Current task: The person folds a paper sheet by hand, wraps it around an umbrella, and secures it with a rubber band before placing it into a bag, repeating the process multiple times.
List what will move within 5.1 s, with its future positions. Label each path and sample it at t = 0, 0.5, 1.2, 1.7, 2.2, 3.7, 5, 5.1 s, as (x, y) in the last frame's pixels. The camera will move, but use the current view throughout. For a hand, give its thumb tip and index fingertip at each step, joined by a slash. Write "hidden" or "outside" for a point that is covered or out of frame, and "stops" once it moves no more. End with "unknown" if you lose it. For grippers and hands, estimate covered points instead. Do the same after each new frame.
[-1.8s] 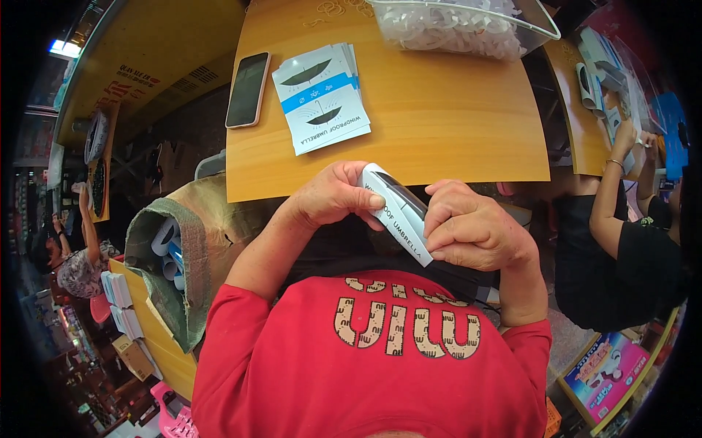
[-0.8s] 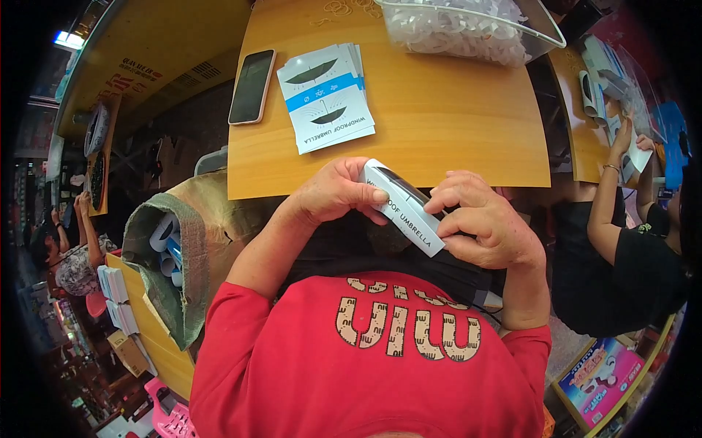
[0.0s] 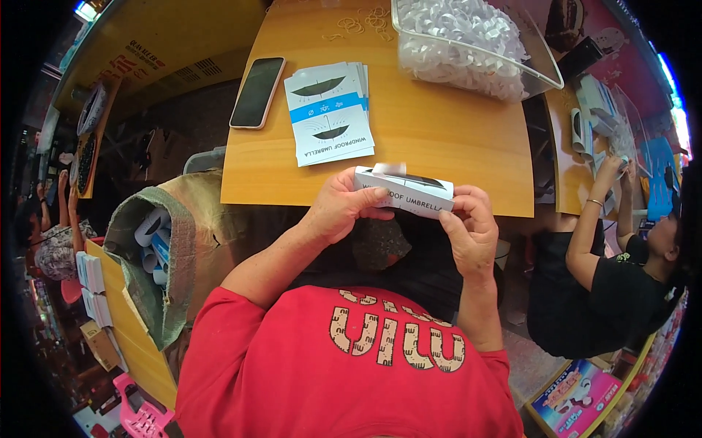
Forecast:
printed paper umbrella sleeve: (404, 192) (407, 188) (411, 195) (401, 179) (412, 180) (319, 299) (345, 296) (345, 295)
white adhesive backing strip: (388, 169) (392, 171) (406, 185) (384, 169) (403, 182) (319, 308) (310, 277) (321, 283)
left hand: (383, 188)/(390, 175) (387, 189)/(393, 171) (397, 197)/(402, 184) (379, 181)/(384, 167) (394, 186)/(397, 180) (306, 307)/(312, 294) (313, 278)/(334, 274) (318, 291)/(336, 278)
right hand: (444, 215)/(451, 206) (448, 203)/(457, 197) (449, 196)/(458, 181) (448, 204)/(461, 182) (450, 198)/(460, 196) (373, 318)/(377, 322) (389, 316)/(384, 320) (392, 311)/(388, 314)

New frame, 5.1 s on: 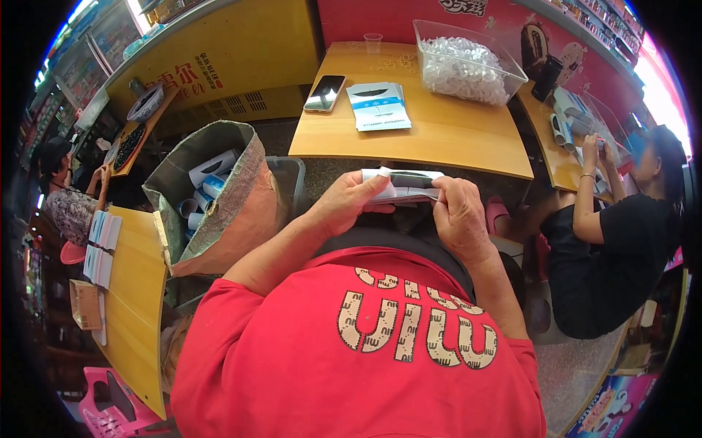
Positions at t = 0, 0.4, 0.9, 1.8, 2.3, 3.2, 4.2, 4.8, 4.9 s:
white adhesive backing strip: (384, 172) (386, 186) (389, 203) (376, 219) (387, 190) (387, 195) (392, 197) (399, 182) (411, 179)
left hand: (382, 174)/(392, 181) (384, 193)/(401, 189) (384, 177)/(393, 188) (385, 194)/(398, 187) (380, 184)/(391, 182) (379, 197)/(389, 189) (379, 202)/(392, 195) (378, 195)/(391, 189) (371, 188)/(386, 184)
right hand: (440, 201)/(438, 198) (440, 206)/(437, 204) (436, 211)/(431, 208) (435, 221)/(434, 213) (434, 207)/(438, 201) (436, 201)/(448, 174) (436, 203)/(447, 174) (441, 200)/(451, 175) (446, 198)/(459, 175)

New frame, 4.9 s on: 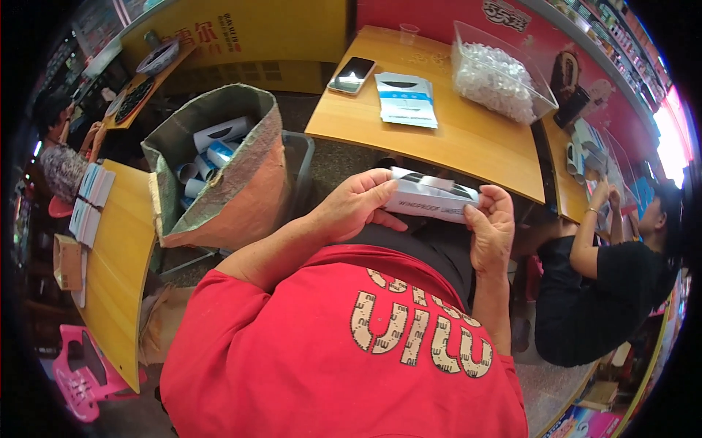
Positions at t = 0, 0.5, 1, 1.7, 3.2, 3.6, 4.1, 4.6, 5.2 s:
printed paper umbrella sleeve: (432, 196) (435, 197) (435, 195) (433, 193) (424, 190) (423, 192) (428, 191) (414, 193) (420, 190)
white adhesive backing strip: (437, 183) (442, 184) (438, 185) (432, 190) (413, 177) (411, 173) (423, 179) (417, 189) (511, 99)
left hand: (395, 185)/(410, 183) (390, 202)/(400, 196) (400, 200)/(400, 198) (395, 183)/(407, 184) (393, 179)/(403, 177) (392, 177)/(403, 176) (400, 177)/(408, 177) (411, 198)/(410, 197) (411, 162)/(410, 177)
right hand: (467, 208)/(483, 188) (469, 207)/(485, 188) (468, 208)/(486, 190) (466, 208)/(486, 191) (466, 209)/(480, 190) (462, 209)/(459, 205) (458, 203)/(459, 204) (429, 203)/(434, 197) (519, 102)/(517, 103)

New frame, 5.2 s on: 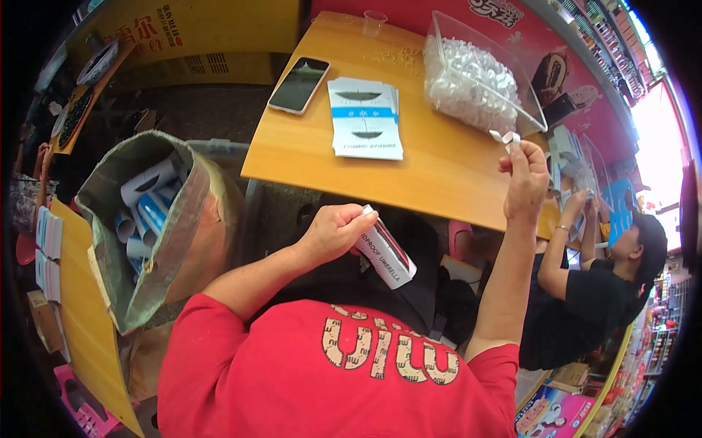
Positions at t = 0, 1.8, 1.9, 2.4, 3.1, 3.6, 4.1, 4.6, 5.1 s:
printed paper umbrella sleeve: (384, 250) (137, 165) (114, 212) hidden hidden hidden hidden hidden hidden
printed paper umbrella sleeve: (364, 116) (364, 116) (364, 116) (364, 116) (364, 116) (366, 118) (389, 95) (433, 186) (433, 183)
left hand: (374, 217)/(372, 230) (106, 204)/(109, 197) (102, 235)/(98, 229) (369, 151)/(359, 132) (364, 160)/(358, 158) (353, 159)/(356, 151) (373, 102)/(367, 107) (394, 183)/(398, 186) (392, 199)/(395, 205)
right hand: (515, 145)/(512, 143) (473, 193)/(464, 183) (463, 190)/(454, 181) (443, 206)/(438, 199) (432, 196)/(426, 191) (429, 198)/(425, 193) (445, 203)/(440, 194) (431, 193)/(427, 187) (414, 204)/(414, 200)

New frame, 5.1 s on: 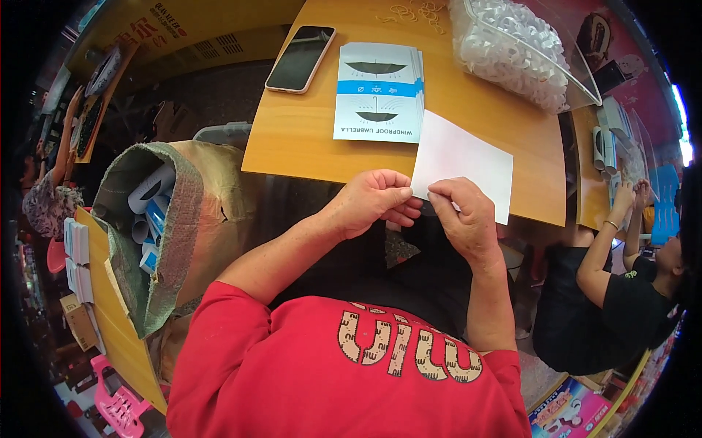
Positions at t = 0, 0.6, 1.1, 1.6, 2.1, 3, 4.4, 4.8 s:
printed paper umbrella sleeve: (463, 166) (465, 167) (463, 167) (465, 169) (467, 170) (471, 172) (444, 299) (439, 304)
left hand: (411, 187)/(417, 194) (412, 193)/(416, 197) (412, 198)/(412, 199) (412, 196)/(414, 197) (415, 198)/(417, 202) (413, 197)/(415, 200) (415, 345)/(410, 359) (414, 338)/(418, 351)
right hand: (439, 194)/(439, 189) (426, 198)/(429, 194) (425, 197)/(428, 199) (427, 196)/(430, 199) (432, 197)/(434, 199) (440, 200)/(441, 199) (488, 315)/(520, 267) (476, 304)/(490, 265)

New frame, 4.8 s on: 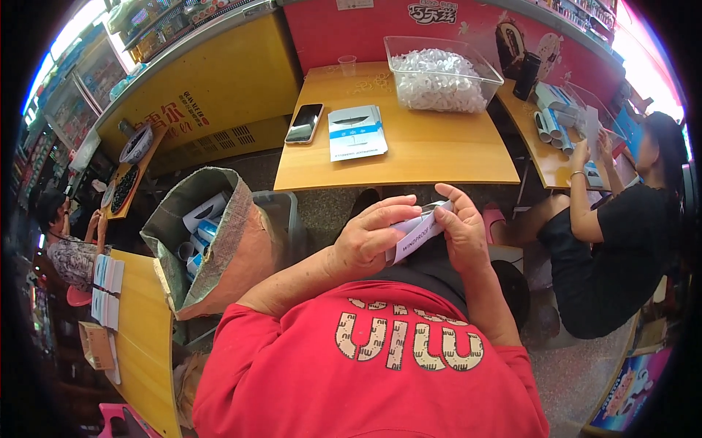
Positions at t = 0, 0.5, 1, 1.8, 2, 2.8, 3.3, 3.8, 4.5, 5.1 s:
printed paper umbrella sleeve: (419, 230) (422, 208) (416, 216) (411, 218) (411, 217) (394, 221) (395, 228) (400, 241) (396, 198) (404, 207)
left hand: (401, 240)/(402, 237) (398, 222)/(389, 204) (394, 217)/(406, 212) (388, 215)/(399, 211) (389, 215)/(400, 210) (370, 205)/(381, 204) (374, 208)/(384, 210) (381, 220)/(392, 223) (371, 193)/(382, 186) (381, 204)/(393, 197)
right hand: (437, 209)/(440, 190) (448, 204)/(455, 190) (442, 215)/(445, 199) (436, 221)/(442, 198) (434, 221)/(441, 198) (439, 242)/(434, 232) (433, 257)/(431, 249) (428, 241)/(426, 238) (443, 208)/(448, 182) (432, 206)/(438, 192)

